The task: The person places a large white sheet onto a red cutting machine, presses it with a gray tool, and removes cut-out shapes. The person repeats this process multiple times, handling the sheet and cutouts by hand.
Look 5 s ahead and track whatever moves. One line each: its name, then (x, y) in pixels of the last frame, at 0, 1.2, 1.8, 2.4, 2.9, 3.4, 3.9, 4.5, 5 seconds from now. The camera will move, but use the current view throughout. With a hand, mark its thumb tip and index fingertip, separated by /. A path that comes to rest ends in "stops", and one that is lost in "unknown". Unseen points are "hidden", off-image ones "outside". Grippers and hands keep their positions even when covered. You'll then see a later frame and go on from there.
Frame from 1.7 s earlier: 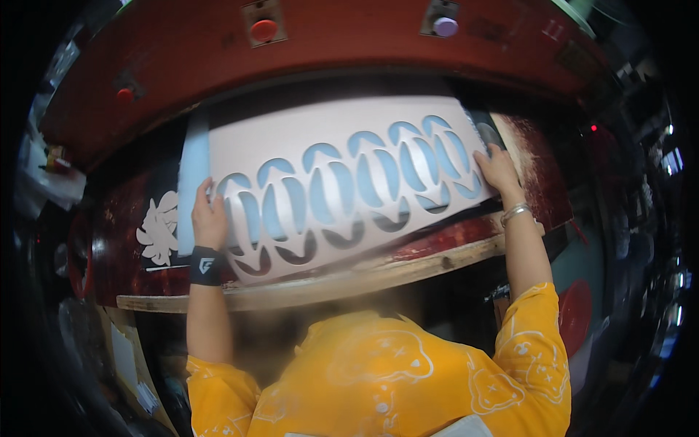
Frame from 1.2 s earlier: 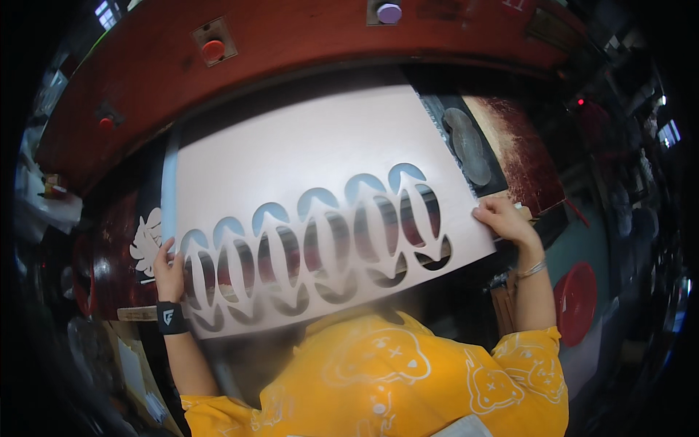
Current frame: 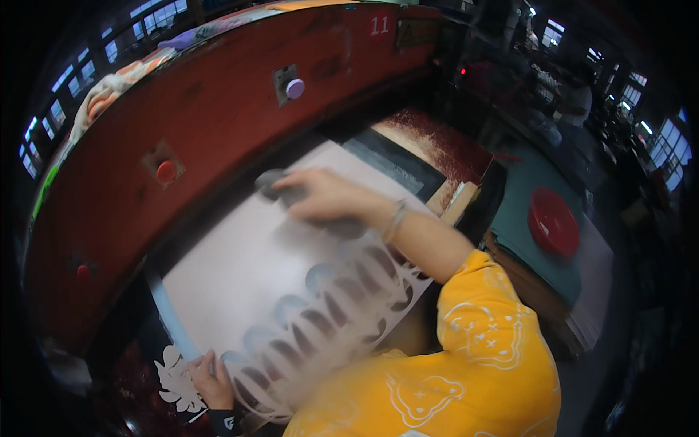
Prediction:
large white sheet with cut-outs: (293, 273) (242, 309) (243, 289) (297, 297) (298, 310) (296, 313) (274, 288) (274, 274) (275, 300)
gray cutting die: (309, 204) (200, 308) (210, 319) (210, 319) (209, 321) (208, 323) (206, 325) (230, 282) (238, 292)
left hand: (219, 365)/(209, 353) (234, 367)/(223, 360) (238, 378)/(228, 371) (254, 388)/(246, 380) (249, 385)/(242, 376) (248, 386)/(241, 376) (259, 396)/(255, 386) stops
right hand: (302, 210)/(284, 185) (200, 327)/(182, 297) (217, 303)/(200, 269) (364, 93)/(402, 82) (354, 318)/(348, 300) (356, 339)/(357, 318) (202, 340)/(185, 301) (227, 302)/(210, 273) (259, 231)/(257, 201)

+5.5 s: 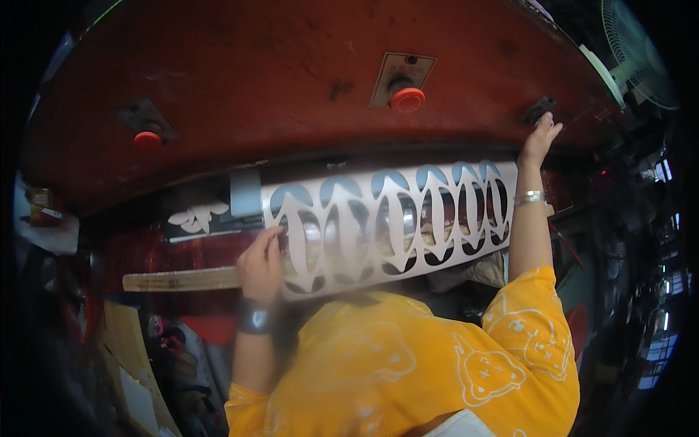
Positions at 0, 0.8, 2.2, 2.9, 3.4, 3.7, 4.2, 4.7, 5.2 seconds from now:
large white sheet with cut-outs: (399, 186) (401, 194) (368, 172) (401, 181) (403, 187) (403, 186) (386, 188) (381, 182) (382, 181)
gray cutting die: hidden hidden (372, 130) (379, 156) (373, 150) (370, 147) (365, 143) (408, 141) (408, 155)
left hand: (275, 243)/(280, 232) (273, 238)/(278, 227) (280, 254)/(286, 244) (272, 242)/(277, 234) (268, 239)/(272, 229) (265, 240)/(269, 230) (269, 248)/(272, 242) (270, 256)/(274, 250) (270, 255)/(274, 250)
right hand: (543, 112)/(555, 119) (405, 262)/(410, 241) (361, 142)/(363, 110) (542, 94)/(560, 100) (432, 256)/(431, 230) (427, 253)/(436, 214) (367, 149)/(377, 111) (397, 134)/(396, 105) (430, 123)/(437, 99)

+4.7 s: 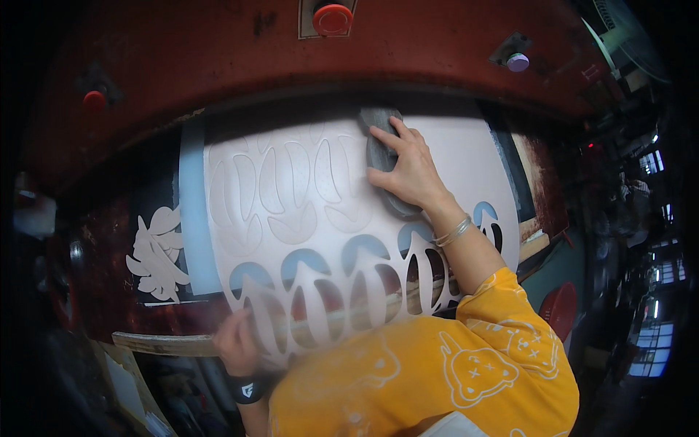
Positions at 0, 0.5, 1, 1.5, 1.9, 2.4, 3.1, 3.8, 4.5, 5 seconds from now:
large white sheet with cut-outs: (355, 224) (356, 224) (375, 229) (378, 240) (378, 236) (350, 218) (360, 222) (370, 227) (386, 240) (361, 218)
gray cutting die: (390, 162) (390, 174) (390, 174) (384, 173) (380, 173) (373, 172) (432, 166) hidden hidden (428, 168)
left hand: (241, 320)/(245, 312) (241, 320)/(244, 312) (233, 310)/(236, 298) (229, 303)/(232, 291) (228, 302)/(230, 290) (234, 314)/(236, 306) (236, 320)/(239, 310) (228, 306)/(230, 295) (223, 301)/(226, 289) (232, 314)/(232, 305)
right hand: (374, 174)/(374, 130) (417, 159)/(428, 124) (562, 148)/(578, 143) (426, 293)/(436, 275) (430, 296)/(441, 280) (362, 174)/(370, 130) (422, 163)/(429, 129) (532, 194)/(549, 175) (434, 302)/(437, 278) (417, 187)/(430, 146)

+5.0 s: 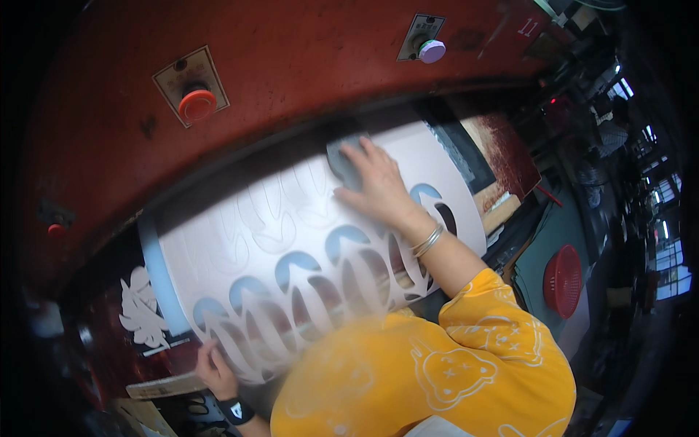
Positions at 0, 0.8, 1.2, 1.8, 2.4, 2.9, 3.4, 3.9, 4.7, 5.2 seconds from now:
large white sheet with cut-outs: (311, 235) (316, 236) (311, 231) (317, 242) (313, 232) (301, 233) (310, 230) (309, 229) (308, 225) (276, 238)
gray cutting die: (352, 169) (389, 138) (403, 158) hidden hidden (385, 144) (428, 133) (423, 137) (420, 152) (420, 152)
left hand: (214, 349)/(214, 341) (215, 352)/(215, 344) (214, 349)/(213, 340) (207, 341)/(207, 332) (202, 335)/(201, 326) (211, 345)/(211, 338) (211, 349)/(212, 342) (206, 351)/(198, 338) (136, 219)/(134, 210) (115, 250)/(105, 237)
right hand: (344, 191)/(346, 147) (389, 165)/(384, 140) (447, 111)/(480, 88) (411, 255)/(417, 245) (399, 285)/(403, 253) (376, 161)/(386, 124) (429, 169)/(431, 143) (426, 173)/(426, 148) (458, 206)/(460, 209) (425, 199)/(433, 184)

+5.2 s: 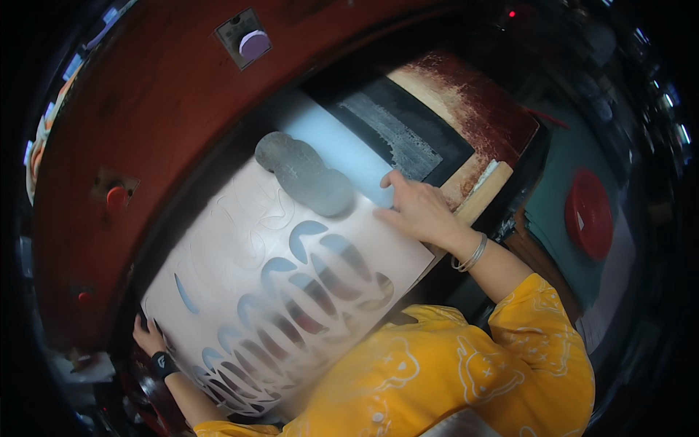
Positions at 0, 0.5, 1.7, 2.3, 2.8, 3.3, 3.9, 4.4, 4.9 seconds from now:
large white sheet with cut-outs: (273, 268) (270, 274) (254, 280) stops
gray cutting die: (304, 175) (299, 179) (304, 180) (304, 186) (311, 170) (316, 171) (319, 172) (323, 175) (319, 184)
left hand: (147, 321)/(136, 314) (249, 167)/(236, 160) (240, 167)/(238, 158) (244, 174)/(253, 153) (260, 166)/(263, 140) (259, 168)/(268, 143) (260, 165)/(269, 142) (260, 165)/(272, 146) (255, 171)/(264, 156)
right hand: (376, 212)/(386, 187) (344, 224)/(345, 186) (365, 216)/(357, 193) (368, 214)/(361, 178) (354, 217)/(338, 173) (364, 214)/(348, 172) (365, 217)/(352, 176) (369, 219)/(357, 180) (380, 230)/(373, 187)

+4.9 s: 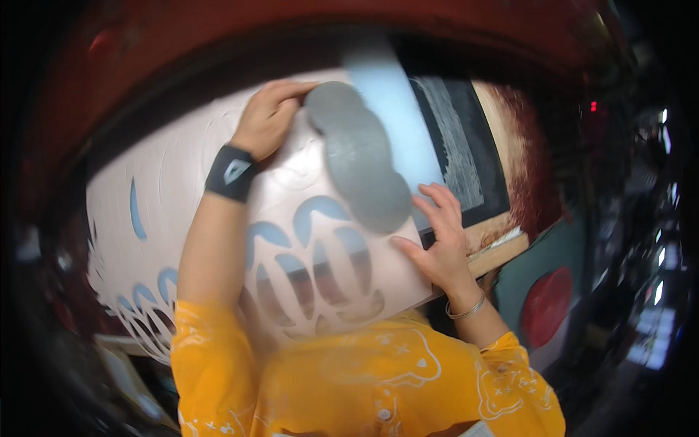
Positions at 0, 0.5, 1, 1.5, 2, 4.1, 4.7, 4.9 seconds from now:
gray cutting die: (357, 155) (328, 164) (327, 166) (339, 163) (347, 146) (365, 164) stops
left hand: (292, 100)/(310, 88) (266, 104)/(269, 89) (261, 108)/(267, 92) (279, 98)/(285, 88) (186, 217)/(188, 194) (271, 102)/(272, 79) (273, 87)/(284, 81) (274, 91)/(286, 84)
right hand: (396, 240)/(416, 194) (377, 247)/(399, 199) (378, 247)/(399, 197) (373, 247)/(402, 195) (358, 201)/(380, 139) (393, 233)/(412, 207) (377, 251)/(403, 216) (378, 253)/(405, 217)

